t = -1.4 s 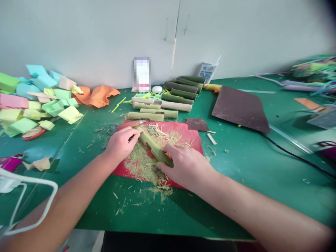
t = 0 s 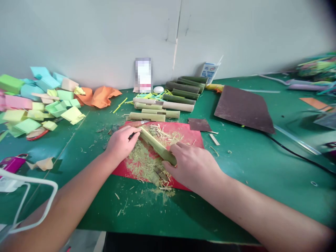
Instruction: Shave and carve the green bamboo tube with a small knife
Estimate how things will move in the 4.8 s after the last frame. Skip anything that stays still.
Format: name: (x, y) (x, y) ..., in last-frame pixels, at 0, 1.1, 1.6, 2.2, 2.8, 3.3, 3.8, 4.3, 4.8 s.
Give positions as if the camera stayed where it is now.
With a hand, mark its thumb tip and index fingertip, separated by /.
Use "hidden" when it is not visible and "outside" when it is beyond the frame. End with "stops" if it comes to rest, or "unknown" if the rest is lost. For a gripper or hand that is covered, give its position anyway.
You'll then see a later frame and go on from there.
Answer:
left hand: (139, 134)/(142, 130) (148, 142)/(152, 139) (154, 149)/(159, 146) (148, 142)/(152, 141) (150, 143)/(153, 141) (138, 132)/(141, 130) (151, 149)/(156, 144) stops
right hand: (168, 159)/(174, 157) (169, 161)/(175, 161) (169, 161)/(175, 160) (169, 161)/(175, 160) (169, 160)/(175, 160) (167, 165)/(173, 160) (168, 167)/(176, 165) (169, 167)/(175, 163) (170, 163)/(179, 167)

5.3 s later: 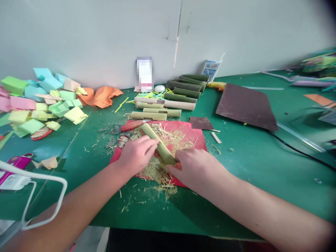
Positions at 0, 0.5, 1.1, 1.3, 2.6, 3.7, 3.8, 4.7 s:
left hand: (158, 149)/(162, 145) (162, 151)/(165, 150) (160, 154)/(164, 152) (160, 154)/(165, 150) (158, 148)/(162, 146) (162, 154)/(166, 153) (160, 150)/(163, 149) (162, 155)/(166, 154)
right hand: (171, 163)/(182, 168) (171, 166)/(180, 167) (171, 167)/(179, 167) (170, 167)/(179, 167) (170, 165)/(180, 167) (169, 163)/(177, 164) stops

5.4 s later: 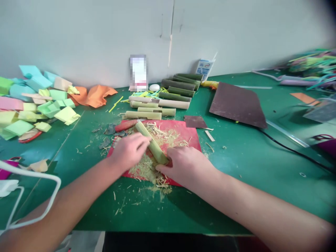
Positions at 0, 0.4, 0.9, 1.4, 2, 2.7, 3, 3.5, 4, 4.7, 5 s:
small dark sandpaper piece: hidden hidden (137, 142) (137, 145) (137, 143) (134, 141) (129, 133) (130, 134) hidden hidden hidden
left hand: (152, 148)/(154, 150) (148, 145)/(153, 143) (146, 142)/(150, 138) (144, 140)/(148, 135) (145, 139)/(149, 136) (142, 137)/(146, 135) (140, 134)/(144, 132) (141, 136)/(144, 135) (148, 145)/(152, 142) (152, 151)/(156, 148) (150, 149)/(155, 147)
right hand: (161, 165)/(171, 165) (162, 165)/(171, 165) (163, 162)/(170, 160) (165, 159)/(171, 158) (166, 163)/(171, 162) stops

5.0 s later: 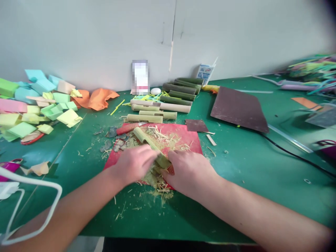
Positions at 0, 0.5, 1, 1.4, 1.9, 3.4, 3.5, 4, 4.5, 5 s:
small dark sandpaper piece: hidden hidden hidden (128, 134) (131, 130) (157, 150) stops
left hand: (152, 151)/(157, 149) (153, 153)/(157, 151) (152, 152)/(156, 151) (136, 131)/(138, 134) (131, 126)/(133, 135) (155, 151)/(156, 150) (156, 152)/(157, 151) (156, 148)/(156, 148) (156, 150)/(154, 147) (154, 150)/(155, 143)
right hand: (167, 167)/(172, 165) (168, 168)/(173, 166) (166, 168)/(173, 166) (165, 166)/(173, 164) (165, 166)/(173, 165) (160, 154)/(156, 149) (161, 154)/(157, 150) (160, 154)/(154, 147) (161, 154)/(154, 136) (164, 150)/(159, 137)

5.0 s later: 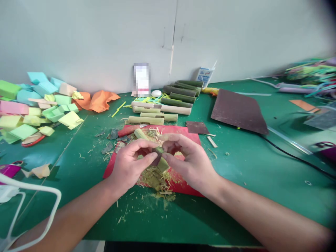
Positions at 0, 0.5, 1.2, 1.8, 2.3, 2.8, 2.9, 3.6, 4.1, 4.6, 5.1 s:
small dark sandpaper piece: (159, 151) (158, 151) (159, 150) (158, 152) (157, 155) (155, 151) (147, 146) (149, 152) (149, 155) (149, 155) (149, 158)
left hand: (156, 153)/(157, 146) (157, 154)/(155, 147) (156, 154)/(155, 149) (155, 155)/(154, 147) (152, 157)/(153, 155) (151, 154)/(151, 145) (147, 149)/(147, 141) (150, 152)/(156, 148) (153, 155)/(157, 151) (151, 157)/(157, 151) (153, 158)/(160, 153)
right hand: (166, 153)/(161, 141) (161, 155)/(159, 149) (163, 153)/(158, 149) (162, 153)/(159, 152) (161, 159)/(158, 153) (162, 155)/(163, 157) (161, 157)/(164, 153) (163, 163)/(174, 168) stops

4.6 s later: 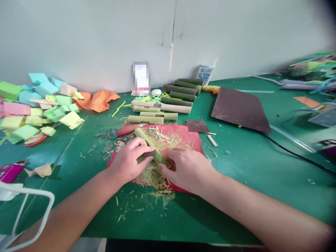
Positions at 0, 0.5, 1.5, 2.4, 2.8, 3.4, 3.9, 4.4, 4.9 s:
small dark sandpaper piece: (149, 154) (148, 157) hidden (135, 143) (134, 142) (131, 141) (131, 139) (129, 140) (131, 143)
left hand: (151, 156)/(156, 150) (152, 157)/(159, 152) (142, 143)/(149, 137) (142, 143)/(145, 140) (140, 144)/(142, 138) (138, 142)/(140, 138) (138, 140)/(138, 136) (137, 138)/(139, 138) (139, 139)/(140, 142)

